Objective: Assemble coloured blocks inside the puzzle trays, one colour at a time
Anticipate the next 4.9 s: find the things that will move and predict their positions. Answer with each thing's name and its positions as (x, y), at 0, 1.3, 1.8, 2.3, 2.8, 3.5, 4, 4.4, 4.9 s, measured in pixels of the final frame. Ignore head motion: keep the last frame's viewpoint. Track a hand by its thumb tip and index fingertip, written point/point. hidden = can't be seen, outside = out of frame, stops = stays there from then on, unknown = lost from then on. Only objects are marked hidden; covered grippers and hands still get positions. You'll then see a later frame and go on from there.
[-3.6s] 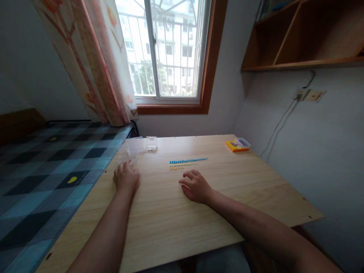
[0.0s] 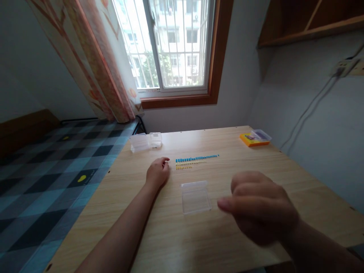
small blue block: (177, 161) hidden hidden hidden (154, 175) (189, 201) (191, 200) (191, 205) (191, 205)
left hand: (166, 163)/(169, 160) (164, 179)/(165, 181) (163, 182)/(165, 183) (164, 182)/(165, 185) (153, 179)/(154, 179) (186, 204)/(190, 204) (189, 201)/(191, 202) (187, 198)/(184, 203) (178, 182)/(178, 194)
right hand: (227, 199)/(216, 198) (209, 201)/(201, 203) (209, 195)/(202, 198) (217, 185)/(209, 188) (217, 186)/(209, 188) (205, 202)/(198, 205) (206, 205)/(198, 210) (205, 206)/(196, 210) (205, 209)/(197, 214)

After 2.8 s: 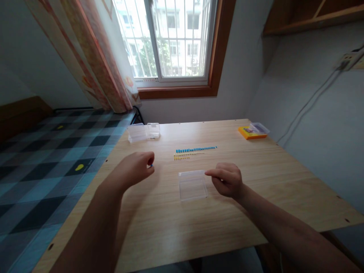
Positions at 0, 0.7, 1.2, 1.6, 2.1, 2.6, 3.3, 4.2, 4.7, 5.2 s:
small blue block: (151, 165) (186, 190) (187, 189) (187, 194) stops
left hand: (150, 169)/(151, 168) (183, 192)/(186, 192) (185, 190)/(188, 191) (183, 186)/(181, 191) (175, 171)/(175, 182) (173, 168)/(185, 169) (179, 176)/(185, 173) (176, 171)/(184, 169) (176, 172)/(184, 168) (177, 177)/(181, 168)
right hand: (213, 175)/(205, 177) (201, 190)/(194, 193) (202, 194)/(194, 198) (201, 194)/(192, 198) (201, 197)/(193, 201) stops

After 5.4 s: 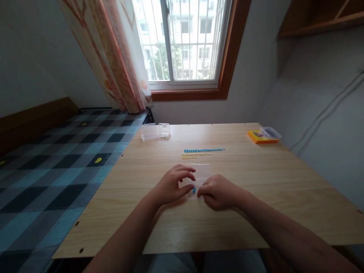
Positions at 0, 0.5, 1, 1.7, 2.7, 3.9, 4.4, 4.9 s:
left hand: (195, 186)/(196, 183) (198, 201)/(198, 171) (196, 209)/(198, 177) (199, 210)/(201, 178) stops
right hand: (207, 197)/(199, 200) (207, 197)/(199, 201) (208, 198)/(202, 202) (200, 190)/(201, 194) (200, 191)/(202, 195) (196, 151)/(193, 150) (187, 147)/(186, 147) (186, 147)/(185, 146)

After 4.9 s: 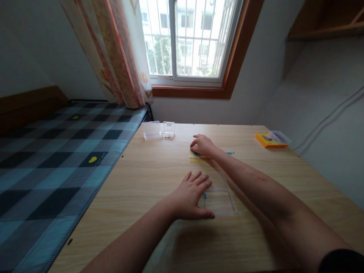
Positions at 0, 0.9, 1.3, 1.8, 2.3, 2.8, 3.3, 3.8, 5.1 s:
small blue block: (192, 150) (213, 197) (212, 196) (208, 194) stops
small blue block: (196, 153) (196, 153) (196, 153) (196, 153) (196, 153) (196, 153) (196, 153) (196, 153) (205, 156)
right hand: (192, 148)/(190, 147) (215, 199)/(216, 201) (215, 199)/(221, 205) (213, 198)/(216, 202) (213, 197)/(218, 203) (213, 197)/(218, 202) (216, 189)/(215, 193) (203, 152)/(201, 152) (205, 157)/(203, 157)

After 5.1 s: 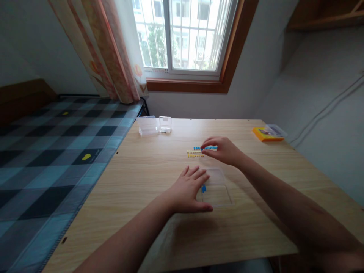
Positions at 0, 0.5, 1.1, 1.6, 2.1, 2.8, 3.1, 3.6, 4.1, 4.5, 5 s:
small blue block: (202, 150) (214, 192) (209, 186) stops
right hand: (202, 152)/(200, 151) (217, 192)/(215, 194) (213, 189)/(218, 195) (213, 189)/(216, 194) (213, 188)/(217, 194) (213, 189)/(218, 194) (214, 189)/(218, 194) (212, 162)/(210, 164) (195, 144)/(195, 145) stops

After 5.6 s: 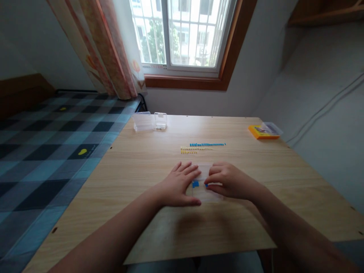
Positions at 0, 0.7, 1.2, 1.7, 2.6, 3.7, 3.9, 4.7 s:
small blue block: (206, 186) (204, 191) (204, 189) (203, 185) (200, 183) stops
right hand: (209, 188)/(207, 190) (207, 190)/(205, 193) (209, 188)/(205, 193) (205, 185)/(208, 189) (203, 184)/(208, 189) (204, 183)/(206, 187) (207, 175)/(208, 179) (206, 139)/(203, 139)

